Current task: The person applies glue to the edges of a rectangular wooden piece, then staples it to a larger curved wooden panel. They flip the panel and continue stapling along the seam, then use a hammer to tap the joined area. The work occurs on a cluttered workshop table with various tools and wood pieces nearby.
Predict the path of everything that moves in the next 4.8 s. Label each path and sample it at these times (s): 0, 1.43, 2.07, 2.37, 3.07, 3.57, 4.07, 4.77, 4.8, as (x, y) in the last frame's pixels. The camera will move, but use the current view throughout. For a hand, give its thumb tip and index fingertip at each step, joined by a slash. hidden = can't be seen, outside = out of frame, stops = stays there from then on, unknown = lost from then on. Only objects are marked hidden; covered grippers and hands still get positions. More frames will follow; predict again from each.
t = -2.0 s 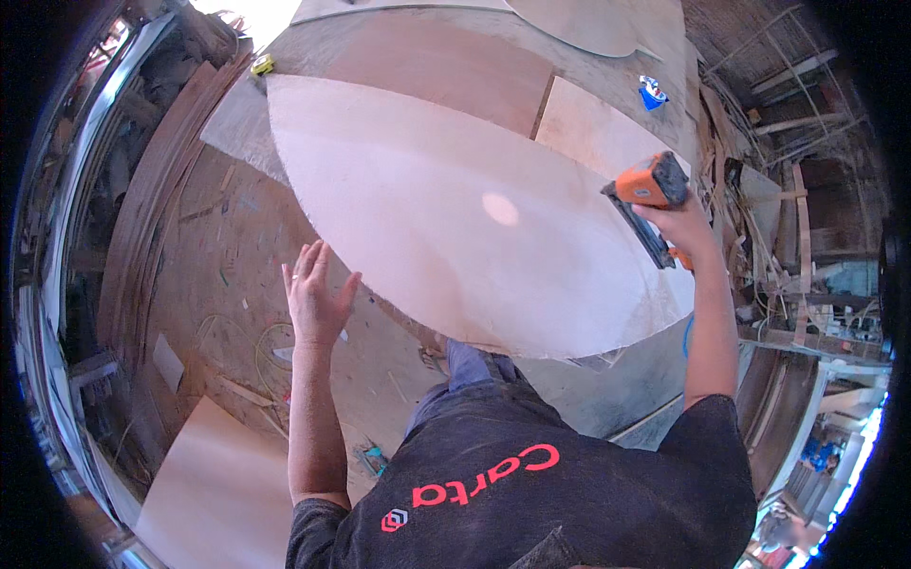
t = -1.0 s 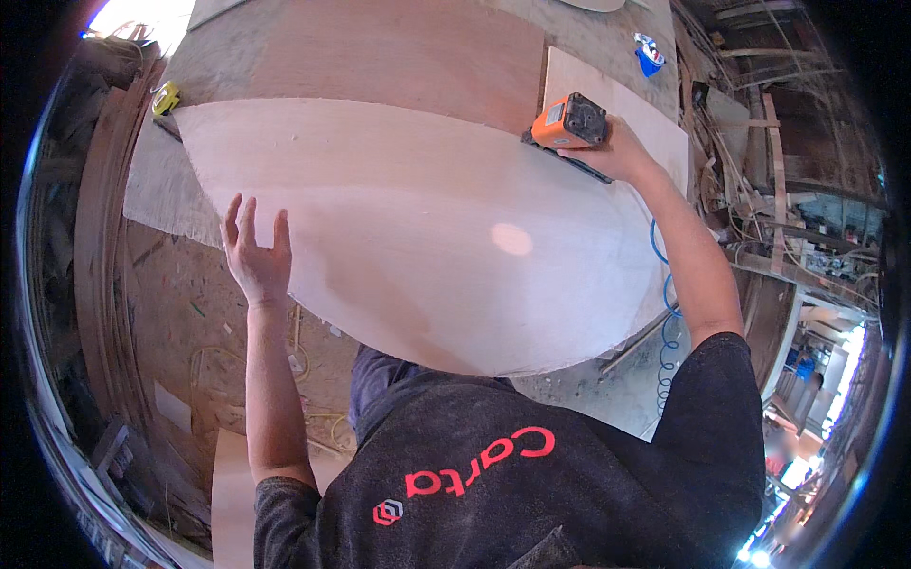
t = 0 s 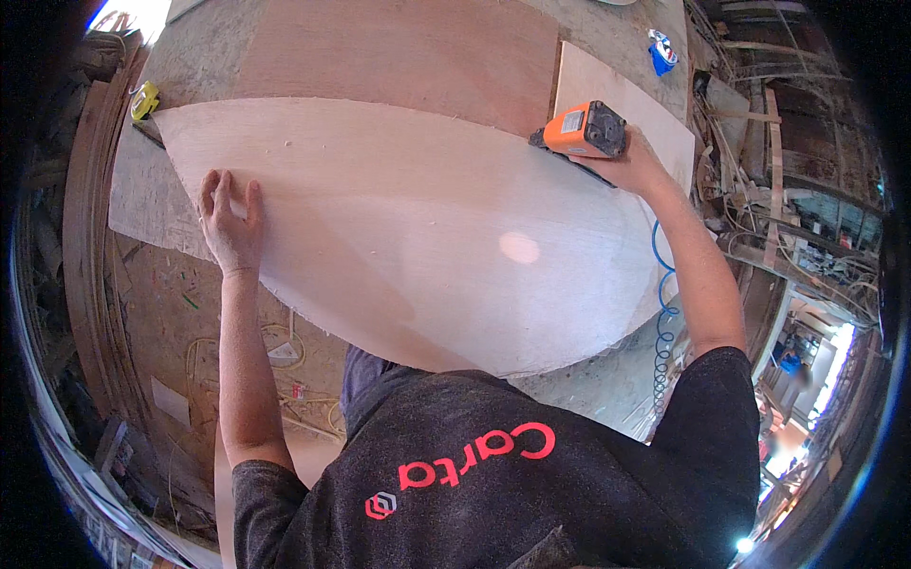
orange pneumatic staple gun: (581, 137) (575, 129) (579, 136) (577, 130) (507, 91) (497, 88) (477, 71) (419, 60) (418, 58)
left hand: (251, 183)/(227, 172) (272, 172)/(231, 155) (272, 181)/(232, 161) (272, 174)/(232, 156) (287, 170)/(242, 152) (289, 172)/(243, 153) (295, 171)/(249, 152) unknown
right hand: (574, 159)/(578, 135) (569, 156)/(572, 131) (570, 162)/(572, 136) (571, 156)/(572, 130) (496, 124)/(502, 94) (491, 122)/(493, 91) (472, 108)/(473, 77) (417, 94)/(415, 61) (416, 94)/(414, 61)

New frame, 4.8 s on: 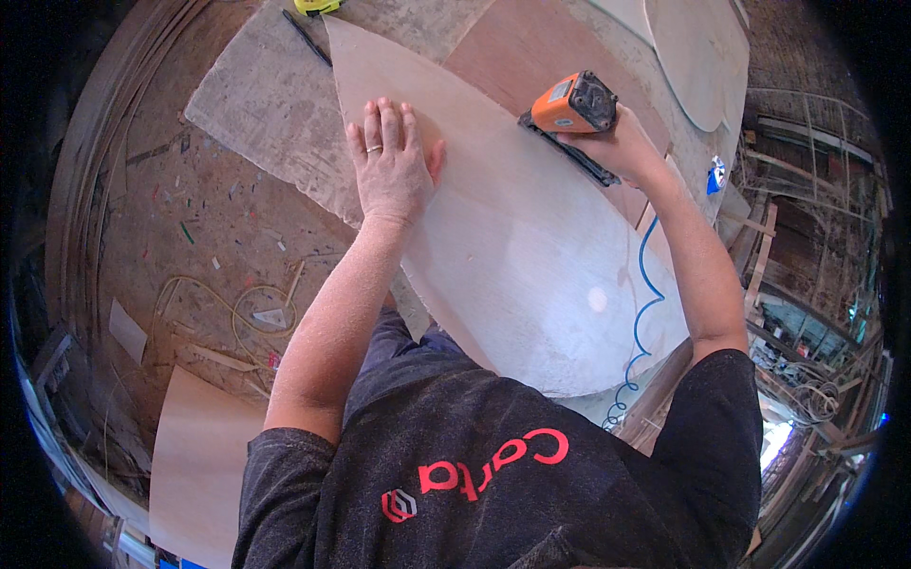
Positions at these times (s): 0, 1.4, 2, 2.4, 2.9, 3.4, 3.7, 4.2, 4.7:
orange pneumatic staple gun: (574, 114) (534, 81) (611, 350) (582, 415) (560, 427) (586, 431) (606, 410) (584, 362) (570, 356)
right hand: (563, 139)/(567, 112) (524, 108)/(533, 81) (602, 376)/(618, 343) (571, 430)/(599, 408) (546, 432)/(564, 417) (567, 459)/(574, 453) (598, 438)/(600, 435) (586, 373)/(588, 371) (571, 377)/(569, 375)

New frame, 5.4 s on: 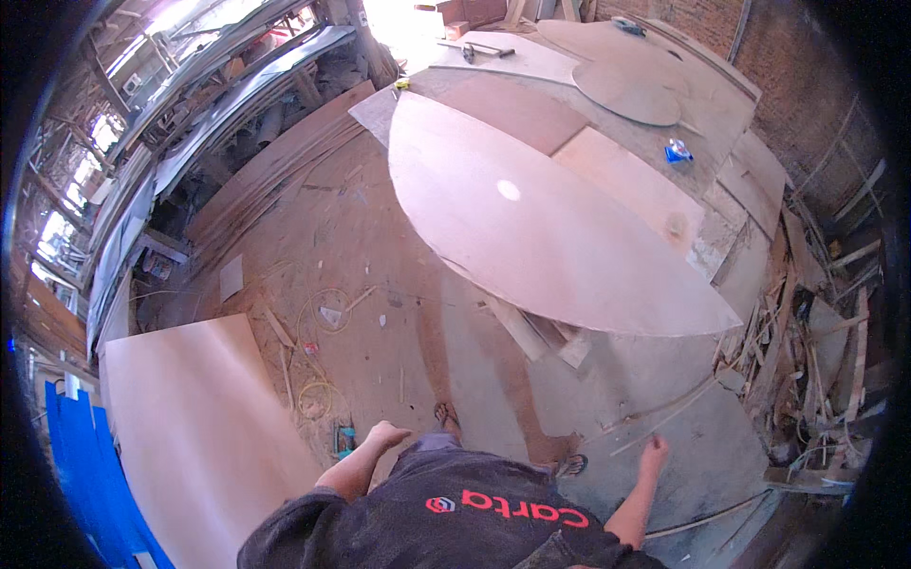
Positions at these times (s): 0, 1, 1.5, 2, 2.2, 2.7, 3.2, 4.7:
hammer with dark handle: (490, 48) (490, 48) (490, 48) (490, 48) (505, 47) (513, 36) (378, 62) (454, 103)
left hand: (412, 429)/(397, 432) (333, 369)/(328, 372) (297, 253)/(297, 259) (300, 227)/(298, 229) (292, 205)/(290, 208) (320, 167)/(318, 172) (346, 133)/(347, 135) (428, 142)/(447, 113)
right hand: (650, 441)/(654, 439) (458, 119)/(461, 116) (470, 108)/(474, 111) (529, 66)/(537, 61) (535, 67)/(541, 66) (531, 77)/(539, 80) (405, 98)/(415, 105) (456, 136)/(466, 119)

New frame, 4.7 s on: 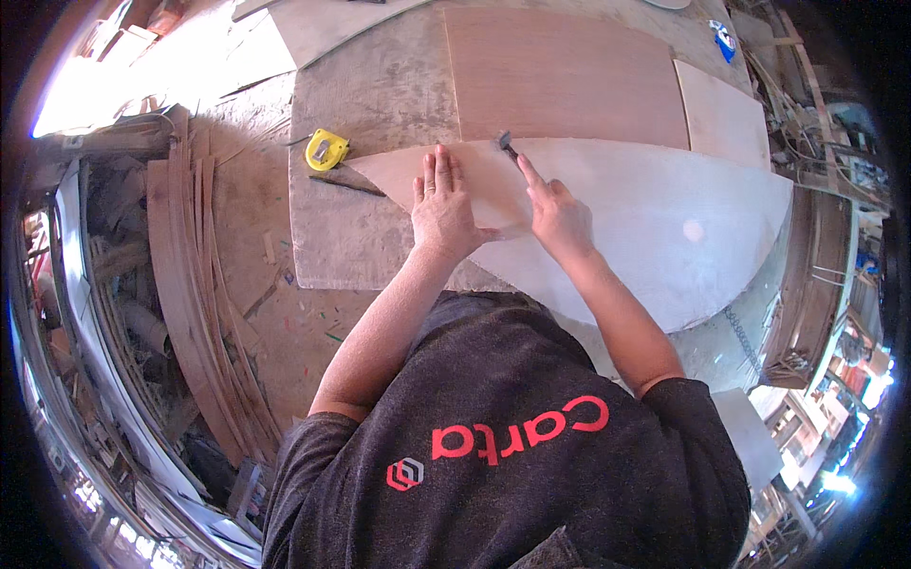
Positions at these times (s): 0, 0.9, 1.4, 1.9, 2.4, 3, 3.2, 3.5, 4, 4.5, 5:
hammer with dark handle: (518, 161) (517, 153) (539, 158) (551, 163) (549, 159) (568, 155) (611, 153) (585, 151) (612, 167) (637, 163) (638, 162)
left hand: (495, 233)/(450, 156) (499, 234)/(452, 156) (497, 235)/(452, 155) (492, 234)/(450, 156) (491, 233)/(449, 154) (534, 248)/(536, 189) unknown
right hand: (534, 194)/(524, 156) (534, 189)/(529, 151) (552, 188)/(552, 150) (556, 193)/(557, 157) (550, 193)/(554, 156) (571, 189)/(574, 152) (596, 181)/(606, 145) (583, 185)/(583, 149) (605, 197)/(611, 163) (626, 192)/(636, 160) (628, 191)/(634, 159)

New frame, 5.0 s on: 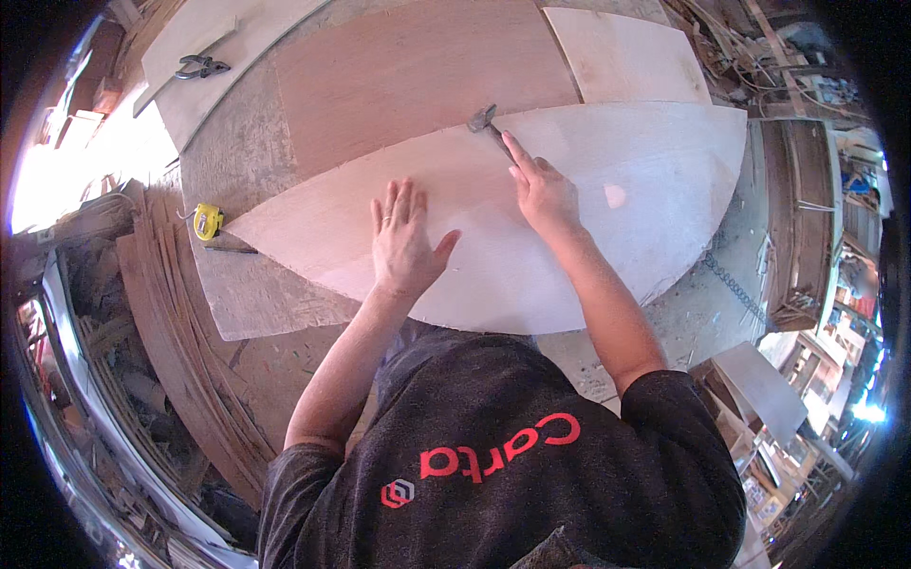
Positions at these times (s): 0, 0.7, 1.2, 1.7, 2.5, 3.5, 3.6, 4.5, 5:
hammer with dark handle: (497, 138) (547, 128) (557, 117) (592, 123) (571, 118) (609, 117) (609, 117) (675, 102) (676, 113)
left hand: (453, 235)/(422, 190) (511, 198)/(488, 157) (508, 196)/(485, 154) (505, 195)/(483, 154) (512, 191)/(487, 150) (586, 183)/(567, 150) (589, 180)/(571, 146) (589, 167)/(568, 133) (586, 169)/(569, 134)
right hand: (516, 173)/(510, 134) (565, 157)/(559, 119) (574, 148)/(568, 110) (596, 153)/(602, 117) (578, 151)/(582, 114) (620, 148)/(615, 118) (621, 148)/(615, 117) (672, 131)/(677, 102) (680, 139)/(685, 111)

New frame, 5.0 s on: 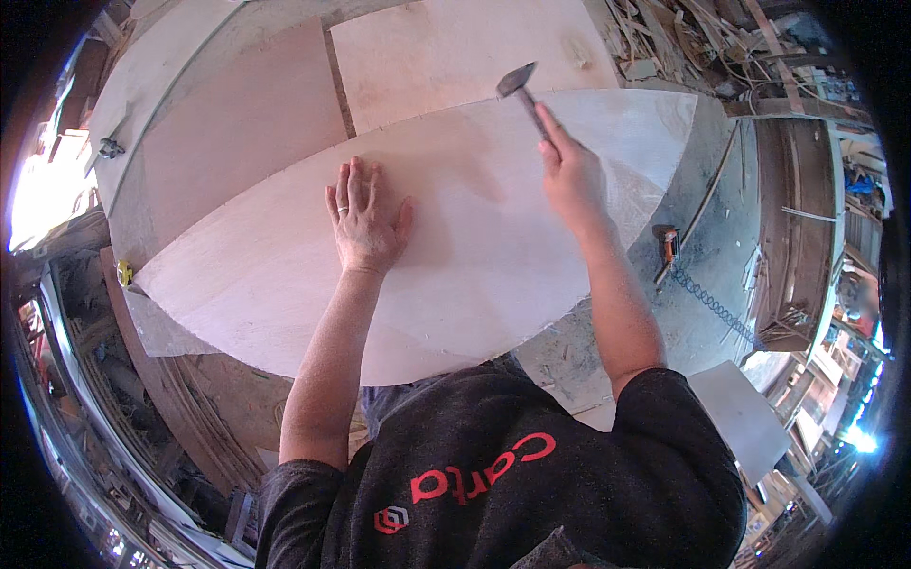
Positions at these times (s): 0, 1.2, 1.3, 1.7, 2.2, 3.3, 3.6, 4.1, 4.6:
hammer with dark handle: (530, 107) (561, 110) (581, 103) (560, 113) (618, 104) (615, 110) (612, 109) (607, 102) (600, 107)
right hand: (543, 143)/(541, 101) (568, 140)/(573, 102) (575, 132)/(585, 94) (567, 149)/(575, 110) (610, 132)/(621, 99) (612, 139)/(624, 107) (608, 137)/(619, 104) (607, 133)/(617, 99) (595, 136)/(602, 102)

